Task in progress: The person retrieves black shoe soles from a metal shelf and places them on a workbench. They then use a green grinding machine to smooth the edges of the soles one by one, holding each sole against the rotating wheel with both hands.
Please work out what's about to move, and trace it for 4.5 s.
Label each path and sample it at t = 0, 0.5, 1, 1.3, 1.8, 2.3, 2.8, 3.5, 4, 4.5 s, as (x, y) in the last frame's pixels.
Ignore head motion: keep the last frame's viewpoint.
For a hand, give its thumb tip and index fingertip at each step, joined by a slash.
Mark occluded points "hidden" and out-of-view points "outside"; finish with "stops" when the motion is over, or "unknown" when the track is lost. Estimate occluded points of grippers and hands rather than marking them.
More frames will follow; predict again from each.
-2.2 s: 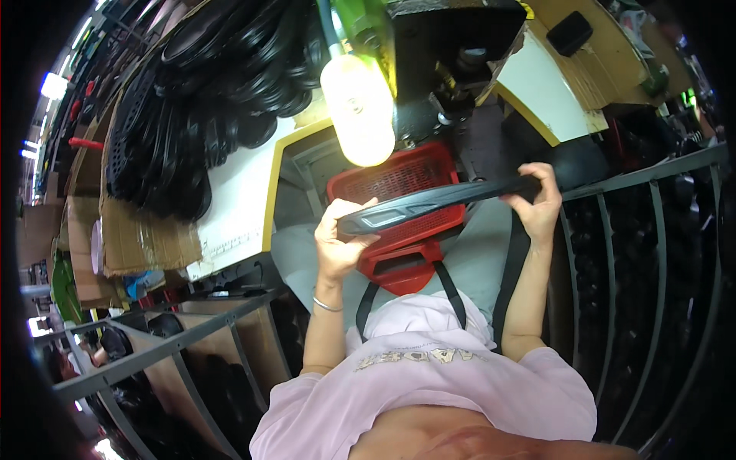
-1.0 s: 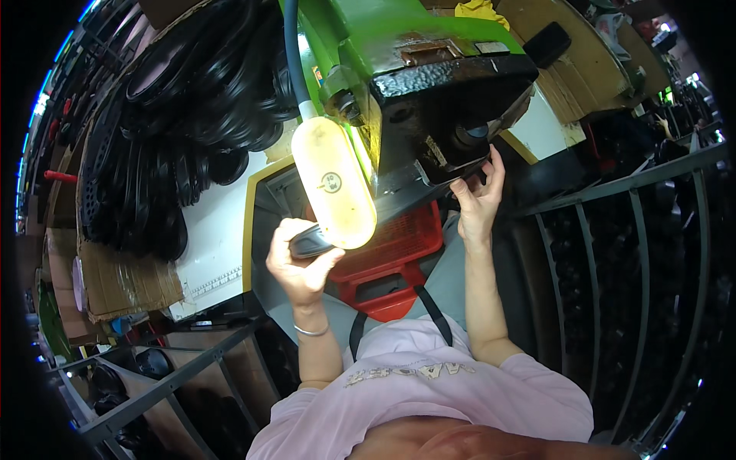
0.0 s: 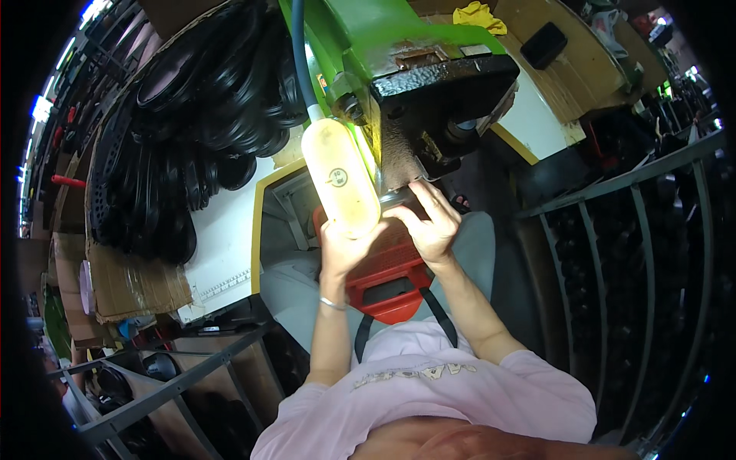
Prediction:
black shoe sole: (389, 204) (405, 225) (409, 207) (408, 212) (434, 193) (414, 199) (422, 187) (430, 192) (415, 193) (384, 210)
left hand: (375, 227)/(365, 214) (406, 212)/(396, 203) (415, 207)/(397, 193) (402, 211)/(379, 205) (374, 222)/(360, 203) (391, 224)/(369, 207) (417, 200)/(374, 184) (390, 210)/(349, 187) (353, 224)/(338, 219) (299, 252)/(287, 254)
right hand: (389, 209)/(413, 183) (415, 248)/(403, 231) (422, 224)/(418, 204) (414, 232)/(418, 213) (486, 190)/(507, 165) (430, 198)/(433, 178) (388, 212)/(387, 199) (469, 191)/(491, 173) (471, 184)/(496, 154) (426, 200)/(449, 163)

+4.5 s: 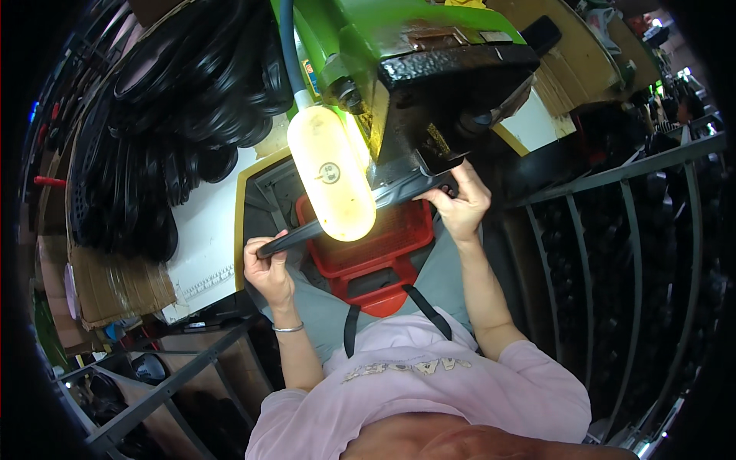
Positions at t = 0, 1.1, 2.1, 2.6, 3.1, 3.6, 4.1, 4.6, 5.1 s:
black shoe sole: (374, 201) (411, 187) (378, 211) (413, 79) (410, 53) stops
black shoe sole: hidden hidden hidden hidden hidden (102, 111) (112, 78) (329, 252) (382, 223)
left hand: (285, 245)/(273, 247) (384, 210)/(357, 194) (327, 254)/(316, 250) (356, 252)/(351, 248) (145, 129)/(140, 121) (124, 112)/(133, 88) (65, 195)/(55, 196) (322, 330)/(310, 311) (368, 248)/(347, 227)
right hand: (416, 190)/(441, 153) (457, 169)/(469, 163) (439, 183)/(456, 156) (430, 104)/(439, 80) (423, 121)/(437, 107) (358, 310)/(355, 306) (369, 301)/(359, 297) (349, 263)/(346, 237) (437, 215)/(431, 190)

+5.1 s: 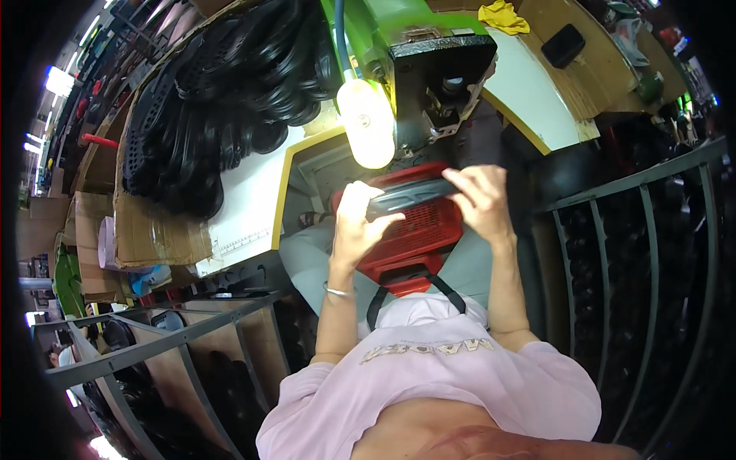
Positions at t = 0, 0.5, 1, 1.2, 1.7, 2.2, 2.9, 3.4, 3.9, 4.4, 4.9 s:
black shoe sole: (411, 195) (451, 159) (409, 174) (376, 188) (411, 172) (412, 184) (429, 174) (451, 166) (437, 163) (462, 153) (441, 162)
left hand: (396, 216)/(379, 195) (416, 185)/(392, 168) (363, 203)/(341, 188) (330, 216)/(310, 204) (385, 183)/(374, 172) (398, 182)/(386, 176) (429, 170)/(397, 160) (410, 181)/(381, 164) (373, 192)/(358, 183) (419, 178)/(381, 159) (383, 188)/(346, 160)
right hand: (460, 196)/(455, 171) (503, 151)/(525, 134) (463, 157)/(487, 132) (442, 167)/(462, 141) (413, 171)/(430, 154) (439, 185)/(435, 175) (460, 177)/(463, 161) (486, 170)/(503, 153) (494, 156)/(519, 128) (513, 155)/(538, 133) (507, 153)/(528, 125)

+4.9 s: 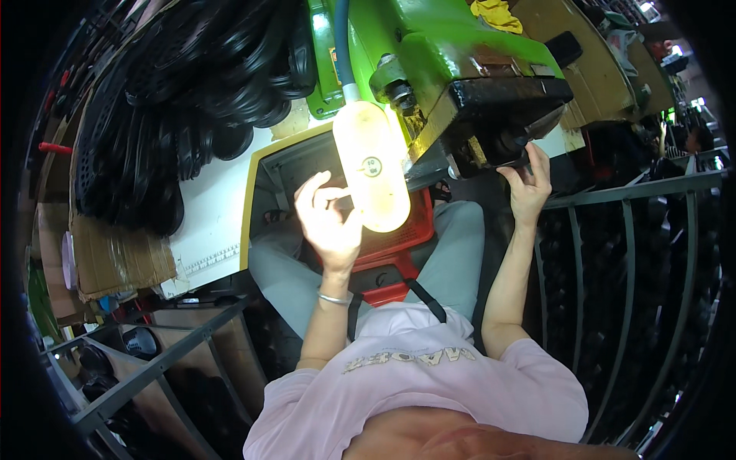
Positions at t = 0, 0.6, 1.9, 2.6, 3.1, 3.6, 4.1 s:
black shoe sole: (428, 178) (355, 208) (362, 207) (405, 187) (410, 189) (418, 185) (371, 250)
left hand: (363, 206)/(320, 176) (279, 237)/(268, 231) (325, 227)/(294, 224) (390, 203)/(368, 182) (398, 206)/(376, 185) (354, 221)/(330, 199) (374, 253)/(356, 236)
right hand: (497, 167)/(523, 140) (427, 189)/(451, 155) (451, 182)/(472, 147) (401, 195)/(419, 164) (440, 186)/(449, 175) (475, 170)/(496, 159) (381, 260)/(384, 212)

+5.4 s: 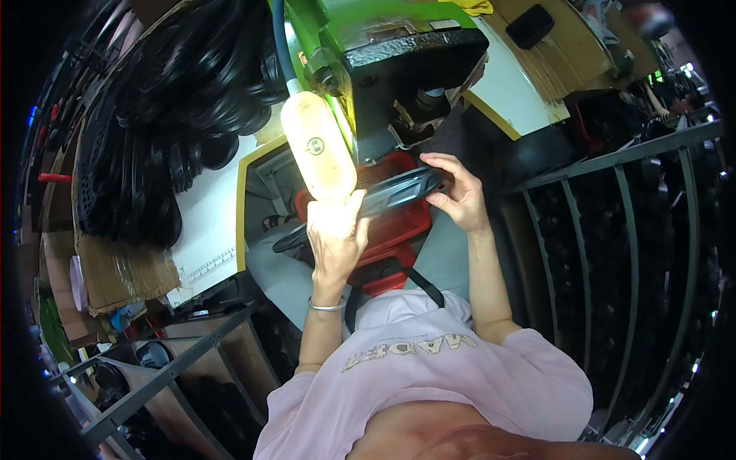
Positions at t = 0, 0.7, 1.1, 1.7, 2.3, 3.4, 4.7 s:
black shoe sole: (370, 202) (380, 198) (547, 125) (475, 30) (457, 26) stops
black shoe sole: hidden hidden hidden hidden (135, 80) (405, 166) (377, 185)
left hand: (365, 218)/(362, 194) (354, 227)/(360, 208) (400, 222)/(413, 209) (313, 199)/(315, 192) (134, 141)/(114, 133) (355, 206)/(333, 189) (363, 186)/(354, 180)
right hand: (428, 194)/(429, 166) (436, 180)/(433, 181) (519, 198)/(521, 177) (458, 81)/(467, 73) (455, 144)/(465, 134) (454, 149)/(486, 114) (387, 193)/(388, 173)

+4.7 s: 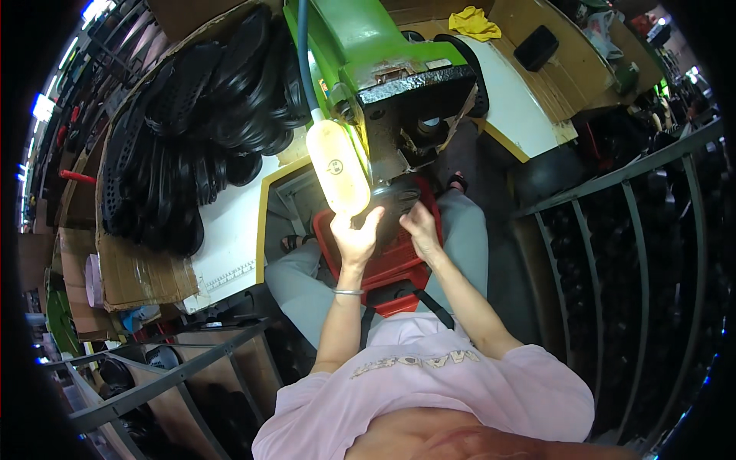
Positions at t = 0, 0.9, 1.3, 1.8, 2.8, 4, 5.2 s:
black shoe sole: (391, 207) (425, 194) (413, 188) (445, 175) (349, 219) (390, 199) (387, 202)
left hand: (377, 207)/(369, 202) (375, 211)/(361, 205) (350, 219)/(335, 216) (418, 197)/(366, 174) (306, 251)/(291, 249) (335, 234)/(317, 222) (384, 214)/(366, 204)
right hand: (400, 215)/(402, 197) (468, 194)/(487, 179) (465, 183)/(490, 157) (486, 174)/(507, 154) (412, 197)/(425, 170) (427, 191)/(445, 156) (394, 208)/(398, 184)

